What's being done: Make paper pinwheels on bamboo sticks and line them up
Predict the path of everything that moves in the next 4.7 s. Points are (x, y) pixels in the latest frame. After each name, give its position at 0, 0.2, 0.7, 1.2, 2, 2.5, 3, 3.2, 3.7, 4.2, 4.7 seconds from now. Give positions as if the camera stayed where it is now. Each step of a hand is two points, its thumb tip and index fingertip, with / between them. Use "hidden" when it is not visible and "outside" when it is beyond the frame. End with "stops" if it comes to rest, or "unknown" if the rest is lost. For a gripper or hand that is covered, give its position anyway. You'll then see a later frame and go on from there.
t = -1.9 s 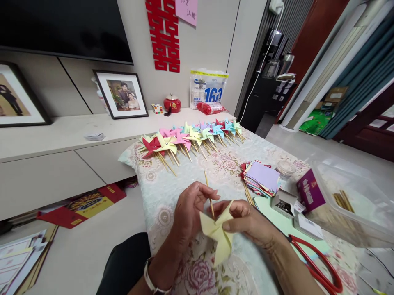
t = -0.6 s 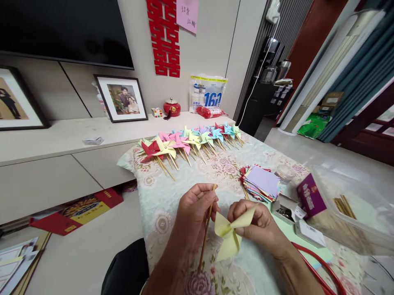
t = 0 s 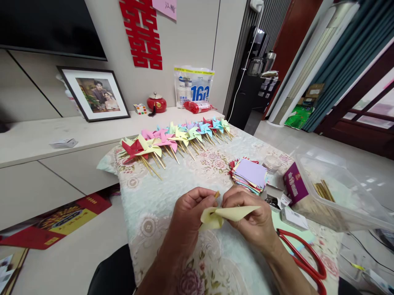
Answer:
yellow paper pinwheel: (220, 216) (223, 216) (228, 207) (218, 212) (216, 221) (224, 216) (230, 217) (231, 217) (231, 219) stops
bamboo stick: (206, 225) (216, 203) (215, 201) (199, 182) (206, 204) (214, 201) (218, 204) (218, 205) (217, 206) (211, 211) (203, 216)
left hand: (218, 196)/(217, 198) (222, 198)/(219, 200) (226, 202)/(217, 202) (186, 180)/(182, 179) (213, 194)/(214, 186) (218, 198)/(216, 197) (222, 202)/(222, 203) (224, 204)/(224, 205) (224, 204)/(223, 206) (223, 205)/(222, 209) (222, 207)/(223, 213)
right hand: (224, 211)/(224, 216) (225, 209)/(222, 214) (232, 208)/(232, 205) (223, 210)/(225, 210) (222, 217)/(222, 220) (227, 207)/(224, 213) (230, 207)/(227, 214) (230, 207)/(227, 213) (230, 210)/(227, 214) stops

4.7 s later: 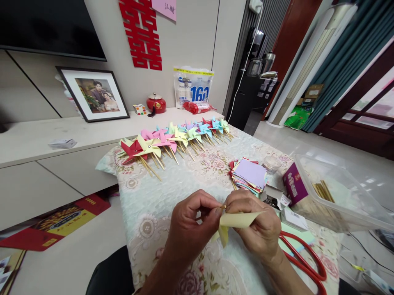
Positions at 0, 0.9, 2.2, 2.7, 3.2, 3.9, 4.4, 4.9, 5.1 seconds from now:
right hand: (231, 212)/(227, 218) (230, 211)/(224, 208) (230, 208)/(227, 211) (230, 209)/(227, 212) (230, 209)/(228, 212) (230, 207)/(227, 212) (229, 208)/(226, 213) (228, 207)/(227, 211) (230, 207)/(230, 207)

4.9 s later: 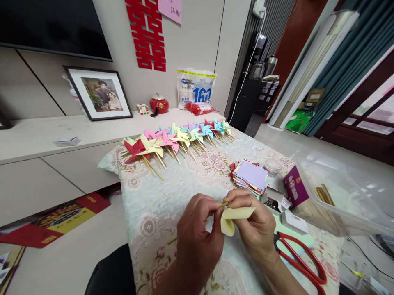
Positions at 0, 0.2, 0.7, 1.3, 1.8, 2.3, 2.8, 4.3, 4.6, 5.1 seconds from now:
yellow paper pinwheel: (232, 216) (234, 215) (234, 216) (233, 215) (211, 179) (218, 186) (219, 186) (241, 196) stops
bamboo stick: (199, 221) (200, 221) (198, 223) (198, 226) (210, 228) (223, 229) (226, 228) (230, 213) stops
left hand: (221, 212)/(226, 213) (220, 214)/(227, 212) (218, 214)/(228, 214) (219, 215)/(228, 216) (218, 194)/(213, 187) (228, 198)/(223, 190) (229, 197)/(224, 191) (242, 204)/(235, 203) stops
right hand: (230, 207)/(229, 211) (232, 207)/(233, 207) (232, 207)/(234, 208) (230, 206)/(231, 203) (243, 186)/(236, 176) (230, 195)/(228, 185) (227, 196)/(224, 187) (245, 194)/(245, 189) (246, 194)/(248, 184) (246, 195)/(250, 193)

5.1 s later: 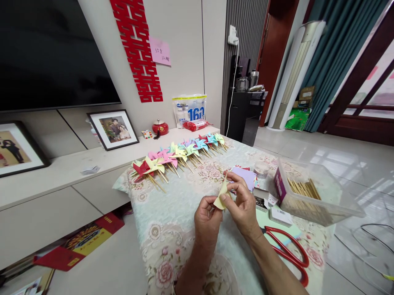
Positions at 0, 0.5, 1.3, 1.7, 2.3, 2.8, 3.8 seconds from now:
bamboo stick: (214, 212) (216, 225) (214, 208) (214, 209) (215, 228) (215, 225) (216, 220)
left hand: (224, 205)/(220, 202) (222, 203)/(215, 196) (215, 205)/(218, 200) (219, 205)/(219, 201) (223, 205)/(218, 196) (225, 210)/(222, 205) (215, 198)/(217, 205)
right hand: (223, 194)/(225, 192) (230, 190)/(227, 185) (221, 194)/(223, 194) (222, 192)/(224, 194) (228, 188)/(225, 185) (223, 189)/(226, 195) (221, 192)/(222, 197)

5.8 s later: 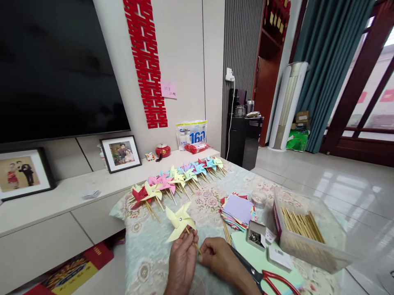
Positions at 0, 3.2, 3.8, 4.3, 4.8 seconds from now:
yellow paper pinwheel: (180, 220) (220, 163) stops
bamboo stick: (193, 242) (226, 172) stops
right hand: (202, 259)/(201, 263) (228, 174)/(230, 172) (210, 179)/(209, 177) (225, 205)/(221, 200) (237, 218)/(234, 208)

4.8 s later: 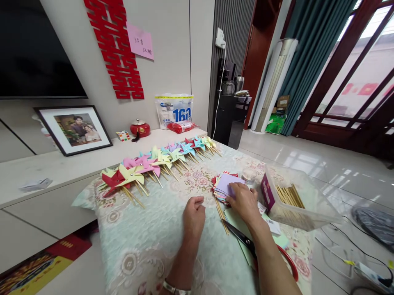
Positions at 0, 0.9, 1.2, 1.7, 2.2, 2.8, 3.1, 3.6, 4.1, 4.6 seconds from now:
purple paper square: (228, 184) (228, 184) (228, 184) (228, 184) (229, 183) (229, 186) (208, 187) (193, 208) (189, 211) (189, 216)
left hand: (202, 206)/(203, 200) (210, 207)/(221, 191) (211, 207)/(223, 192) (213, 205)/(223, 192) (213, 205)/(224, 191) (211, 206)/(220, 189) (197, 209)/(202, 193) (184, 209)/(176, 196) (181, 212)/(182, 208) (185, 220)/(188, 218)
right hand: (230, 196)/(228, 187) (230, 193)/(231, 191) (231, 192)/(231, 190) (232, 192)/(230, 191) (233, 189)/(231, 191) (242, 180)/(236, 177) (222, 186)/(221, 194) (206, 203)/(206, 205) (205, 207)/(199, 208) (201, 216)/(194, 213)

